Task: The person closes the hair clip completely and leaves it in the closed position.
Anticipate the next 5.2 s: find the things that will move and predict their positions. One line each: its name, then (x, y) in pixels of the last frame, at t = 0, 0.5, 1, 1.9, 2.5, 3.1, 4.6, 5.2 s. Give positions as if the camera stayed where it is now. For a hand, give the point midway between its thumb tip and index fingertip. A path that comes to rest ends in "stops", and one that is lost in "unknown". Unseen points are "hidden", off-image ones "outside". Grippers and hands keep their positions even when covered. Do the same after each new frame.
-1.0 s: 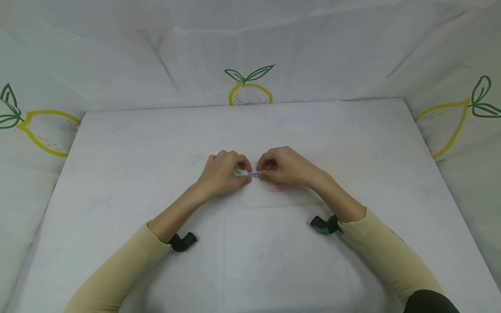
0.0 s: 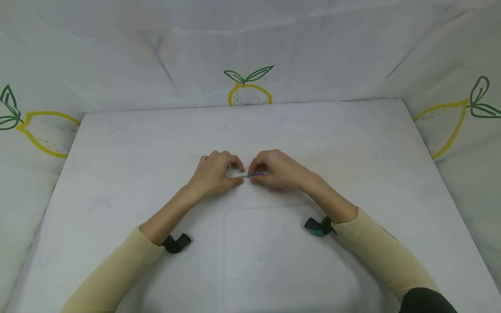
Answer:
green snap hair clip: (242, 176) (242, 176) (244, 176) (244, 173) (246, 168) (248, 162) stops
left hand: (248, 178) (248, 178) (248, 178) (249, 178) (249, 172) (251, 168) (253, 171) (252, 167)
right hand: (257, 179) (256, 180) (256, 180) (258, 171) (260, 168) (262, 163) stops

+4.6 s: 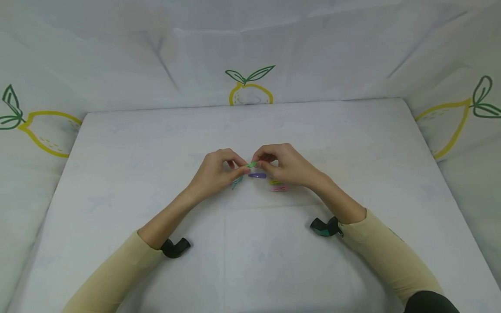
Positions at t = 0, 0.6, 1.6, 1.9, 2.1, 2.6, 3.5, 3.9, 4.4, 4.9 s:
green snap hair clip: (251, 164) (250, 163) (251, 162) (252, 162) (252, 162) (254, 162) (256, 166) (256, 170) (257, 174) (256, 178)
left hand: (254, 170) (253, 166) (252, 166) (252, 166) (252, 166) (252, 167) (252, 171) (252, 174) (253, 178) (252, 182)
right hand: (262, 166) (263, 162) (265, 163) (265, 163) (265, 164) (268, 165) (270, 169) (271, 172) (271, 175) (270, 180)

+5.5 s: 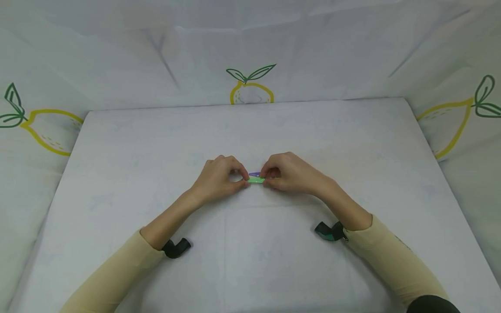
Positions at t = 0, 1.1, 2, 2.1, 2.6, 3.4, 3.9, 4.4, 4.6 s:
left hand: (254, 183) (255, 182) (255, 183) (255, 182) (255, 182) (251, 182) (248, 181) (243, 185) (240, 185)
right hand: (271, 182) (273, 183) (272, 182) (272, 182) (270, 182) (263, 179) (256, 178) (250, 179) (249, 180)

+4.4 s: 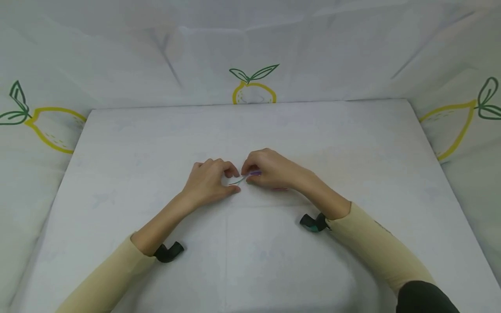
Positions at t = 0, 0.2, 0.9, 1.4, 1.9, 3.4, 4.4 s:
light blue snap hair clip: (238, 181) (238, 181) (238, 182) (241, 178) (246, 175) (249, 176) (254, 177)
right hand: (252, 178) (251, 179) (251, 180) (254, 176) (256, 175) (260, 179) (267, 180)

